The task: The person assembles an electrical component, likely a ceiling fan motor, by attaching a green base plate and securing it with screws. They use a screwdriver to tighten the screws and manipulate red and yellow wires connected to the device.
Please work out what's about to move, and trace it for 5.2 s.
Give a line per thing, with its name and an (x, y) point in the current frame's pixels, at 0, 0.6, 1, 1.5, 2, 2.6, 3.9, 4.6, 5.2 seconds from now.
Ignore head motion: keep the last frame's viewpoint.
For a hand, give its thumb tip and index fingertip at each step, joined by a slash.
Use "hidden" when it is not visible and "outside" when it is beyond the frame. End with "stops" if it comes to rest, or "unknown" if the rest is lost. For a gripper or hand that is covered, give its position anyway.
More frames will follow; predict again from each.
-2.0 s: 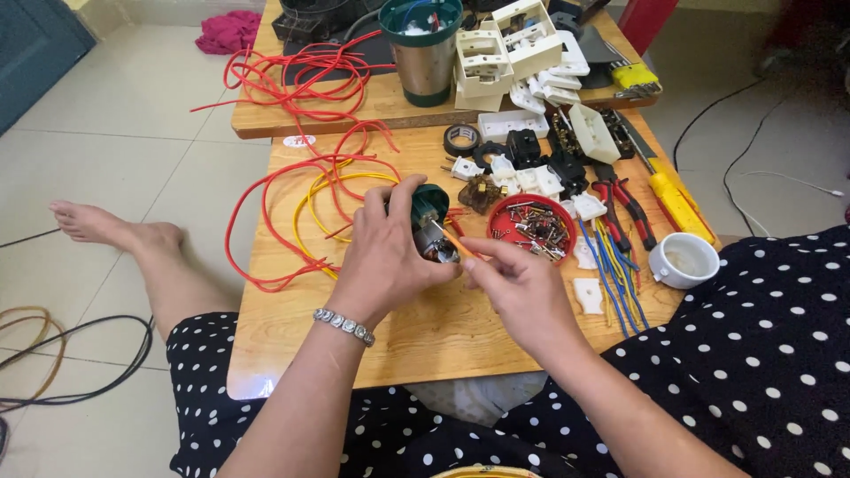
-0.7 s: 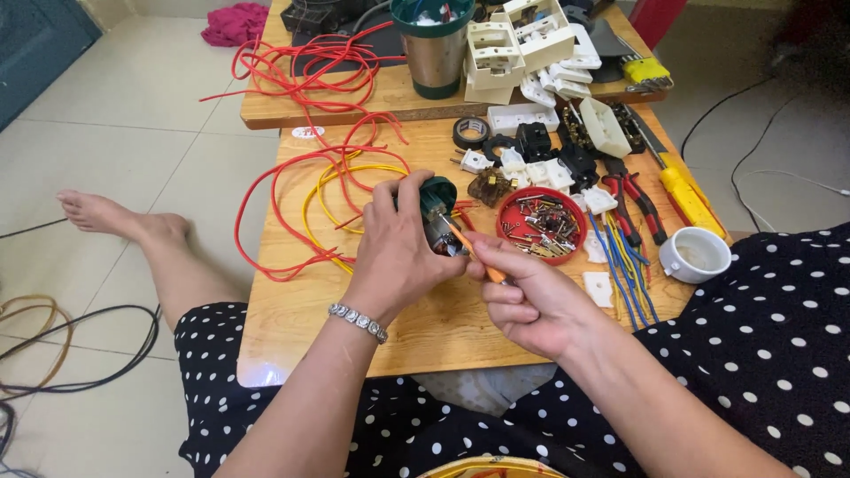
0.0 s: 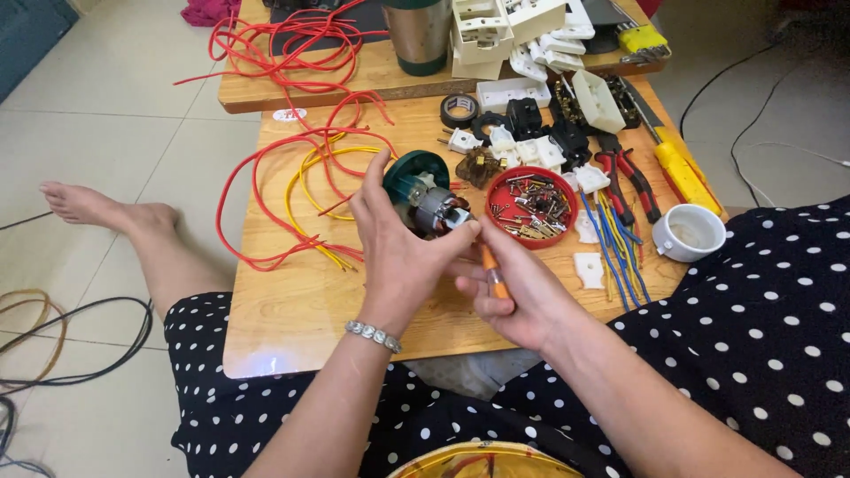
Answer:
small motor with green base plate: (428, 202) (445, 205) (439, 205) (431, 200) (425, 192) (420, 190) (428, 192) stops
orange screwdriver: (489, 263) (497, 208) (500, 210) (488, 208) (483, 208) (467, 213) (469, 223) (477, 234) (490, 251)
left hand: (479, 224)/(384, 143) (484, 251)/(395, 151) (472, 246)/(402, 155) (468, 230)/(396, 140) (469, 228)/(394, 137) (458, 222)/(393, 144) (462, 229)/(401, 147) stops
right hand: (485, 212)/(456, 243) (472, 232)/(475, 239) (452, 244)/(473, 221) (455, 226)/(466, 206) (481, 238)/(479, 202) (484, 235)/(475, 217) (484, 235)/(481, 231) (477, 264)/(482, 236) (485, 241)/(477, 236)

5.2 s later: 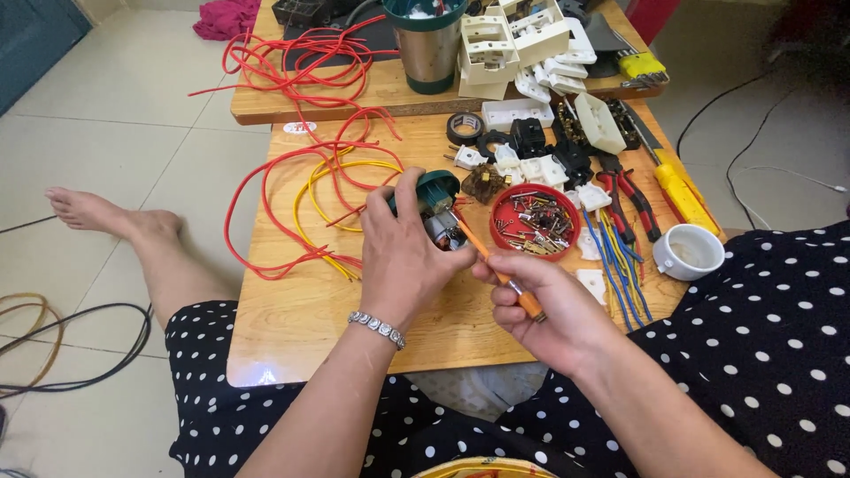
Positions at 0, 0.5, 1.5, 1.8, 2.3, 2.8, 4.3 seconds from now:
orange screwdriver: (497, 267) (486, 248) (480, 246) (485, 250) (488, 245) (478, 244) (481, 254)
right hand: (492, 258)/(484, 252) (503, 251)/(495, 237) (485, 264)/(486, 252) (495, 240)/(487, 241) (490, 264)/(491, 245) (482, 255)/(483, 242) (479, 277)/(481, 252)

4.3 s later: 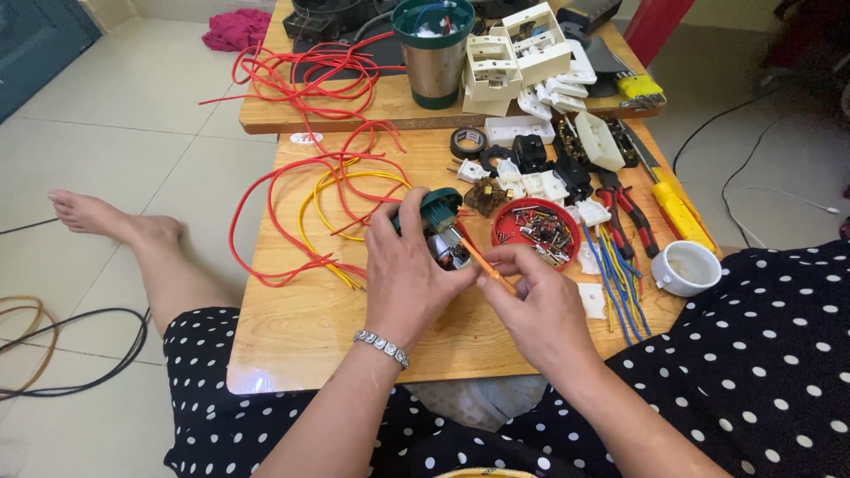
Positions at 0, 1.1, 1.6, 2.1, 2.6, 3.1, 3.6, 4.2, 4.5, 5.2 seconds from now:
orange screwdriver: (483, 263) (494, 277) (489, 261) (491, 272) (490, 262) (487, 266) (481, 258) (483, 270) (475, 253) (473, 253)
right hand: (482, 286)/(483, 261) (494, 261)/(490, 274) (490, 280)/(489, 256) (493, 268)/(491, 263) (499, 280)/(485, 253) (494, 272)/(481, 260) (487, 274)/(484, 266) (488, 259)/(487, 260) (487, 258)/(485, 259) (483, 265)/(484, 257)

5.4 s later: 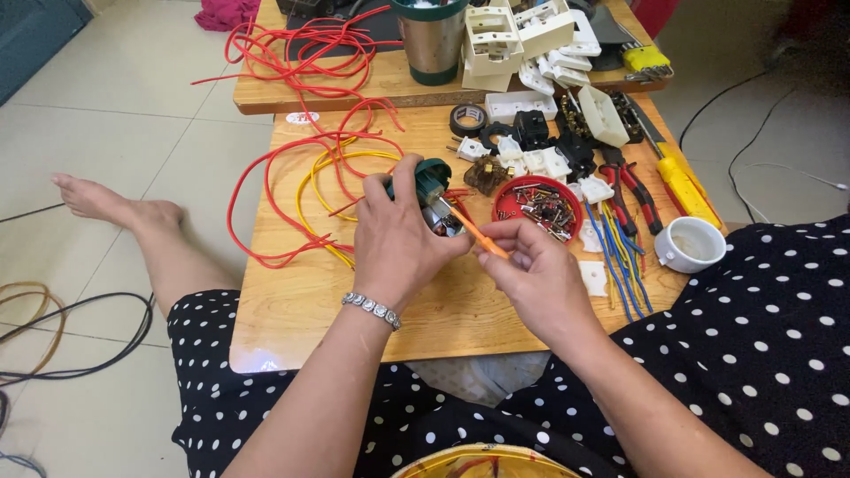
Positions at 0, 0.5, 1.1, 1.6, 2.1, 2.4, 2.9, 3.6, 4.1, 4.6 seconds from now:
left hand: (463, 239)/(412, 155) (464, 240)/(415, 158) (462, 241)/(414, 159) (463, 245)/(417, 160) (462, 246)/(418, 162) (462, 248)/(416, 163) stops
right hand: (481, 263)/(481, 232) (482, 258)/(492, 235) (484, 255)/(482, 244) (486, 257)/(482, 249) (486, 248)/(481, 252) (488, 242)/(479, 257) (487, 239)/(497, 256) (479, 259)/(474, 242) (488, 240)/(485, 246) (489, 242)/(483, 248)

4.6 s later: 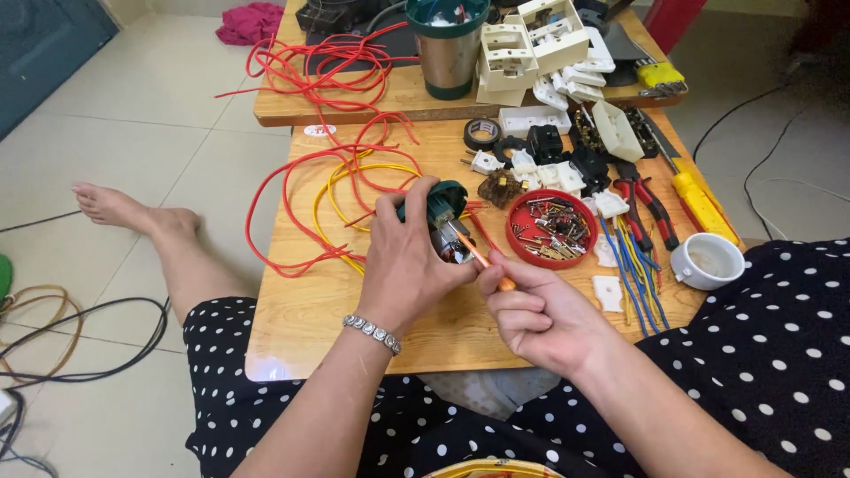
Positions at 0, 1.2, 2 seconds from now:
right hand: (500, 254)/(495, 261) (489, 255)/(487, 256) (472, 278)/(477, 254)

